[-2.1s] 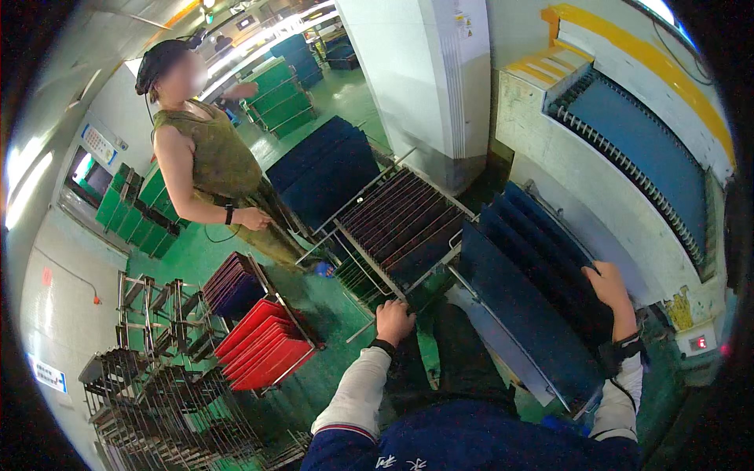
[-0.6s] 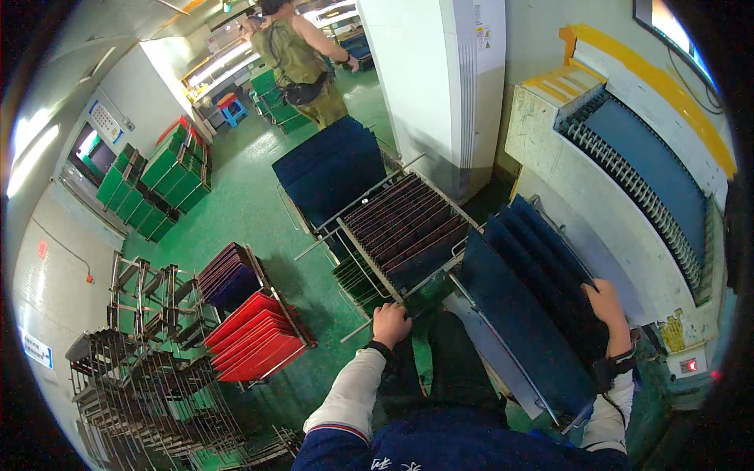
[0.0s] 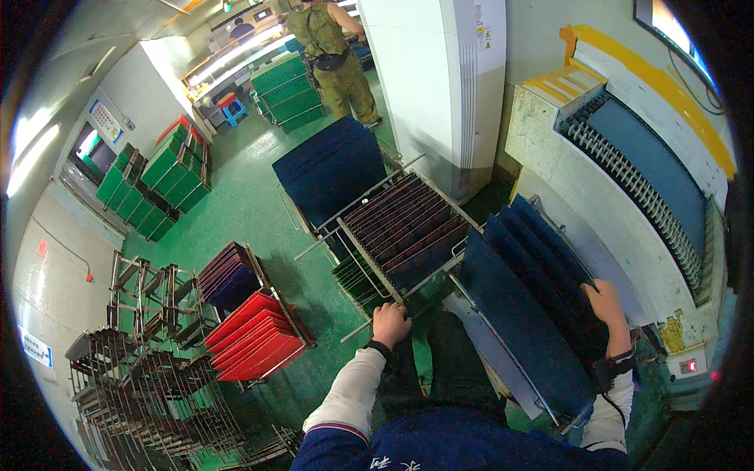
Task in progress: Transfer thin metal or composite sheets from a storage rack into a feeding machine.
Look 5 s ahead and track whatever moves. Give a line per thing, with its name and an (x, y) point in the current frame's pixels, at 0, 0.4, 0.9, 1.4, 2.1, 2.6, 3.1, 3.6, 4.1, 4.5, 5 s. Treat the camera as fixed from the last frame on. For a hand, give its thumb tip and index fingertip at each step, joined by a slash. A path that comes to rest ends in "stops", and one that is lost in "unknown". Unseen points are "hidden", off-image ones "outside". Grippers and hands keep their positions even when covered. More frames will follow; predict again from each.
thin blue sheet: (565, 257) (565, 256) (565, 257) (566, 256) (565, 257) (565, 260) (588, 261) (656, 196) (666, 192) (647, 206) (650, 199)
right hand: (584, 287)/(590, 292) (583, 289)/(589, 292) (583, 289)/(589, 291) (583, 288)/(590, 292) (583, 288)/(590, 293) (584, 288)/(592, 292) (610, 273)/(617, 272) (716, 206)/(715, 212) (676, 248)/(672, 250) (644, 253)/(635, 258) (645, 240)/(636, 245)

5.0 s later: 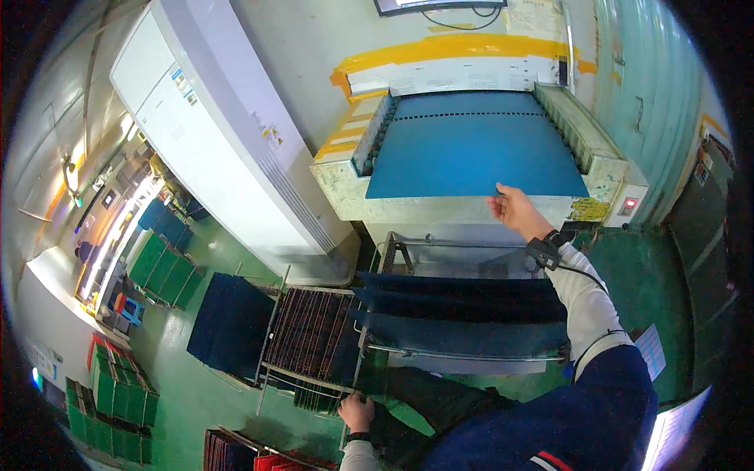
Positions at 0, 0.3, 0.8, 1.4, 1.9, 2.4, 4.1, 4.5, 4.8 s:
thin blue sheet: (474, 153) (473, 152) (472, 151) (468, 139) stops
thin blue sheet: (457, 283) (457, 283) (457, 283) (457, 283) (452, 282) (445, 279) (472, 287) (468, 287) (465, 287)
right hand: (497, 183)/(494, 194) (497, 181)/(492, 193) (498, 178)/(493, 188) (475, 272)/(476, 273) (472, 281)/(481, 273) (470, 282)/(476, 275) stops

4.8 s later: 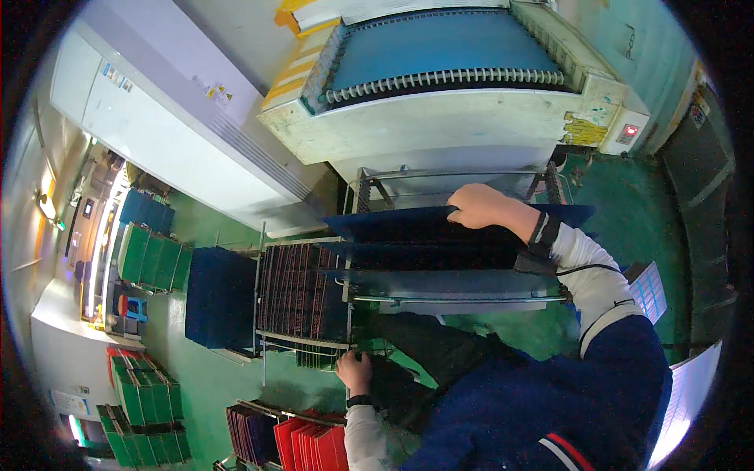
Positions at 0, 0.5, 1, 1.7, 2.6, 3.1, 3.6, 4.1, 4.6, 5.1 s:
thin blue sheet: (448, 227) (443, 222) (442, 221) (442, 221) (442, 221) (442, 221) (443, 220) (442, 220) (438, 220) (440, 203)
right hand: (451, 220)/(458, 212) (453, 218)/(457, 211) (453, 219)/(460, 211) (453, 220)/(459, 212) (452, 219)/(457, 211) (452, 219)/(459, 212) (453, 219)/(459, 212) (453, 220)/(458, 212) (451, 220)/(455, 211) (458, 205)/(463, 193)

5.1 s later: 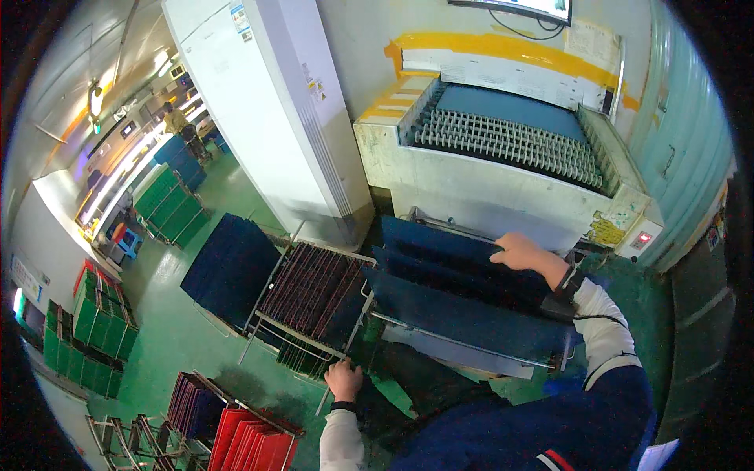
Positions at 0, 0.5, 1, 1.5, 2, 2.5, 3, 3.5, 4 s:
thin blue sheet: (481, 253) (494, 219) (528, 110) (507, 161) (507, 152) (507, 151) (504, 143) (499, 137) (499, 137)
right hand: (492, 260)/(498, 253) (532, 205)/(537, 196) (578, 161)/(579, 153) (535, 196)/(530, 204) (529, 184)/(522, 193) (529, 182)/(522, 190) (530, 176)/(526, 183) (504, 211)/(497, 222) (499, 273)/(500, 272)

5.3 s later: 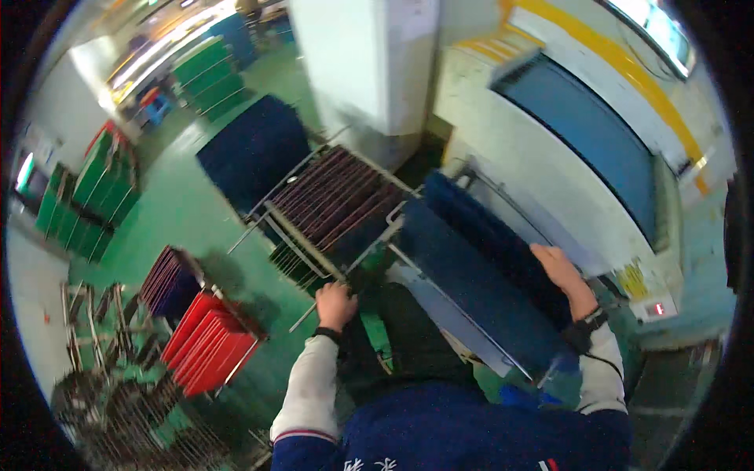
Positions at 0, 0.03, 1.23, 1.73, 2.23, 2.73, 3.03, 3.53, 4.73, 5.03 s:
right hand: (535, 248)/(534, 259) (534, 249)/(534, 259) (522, 262)/(526, 268) (523, 262)/(525, 265) (523, 266)/(525, 266) stops

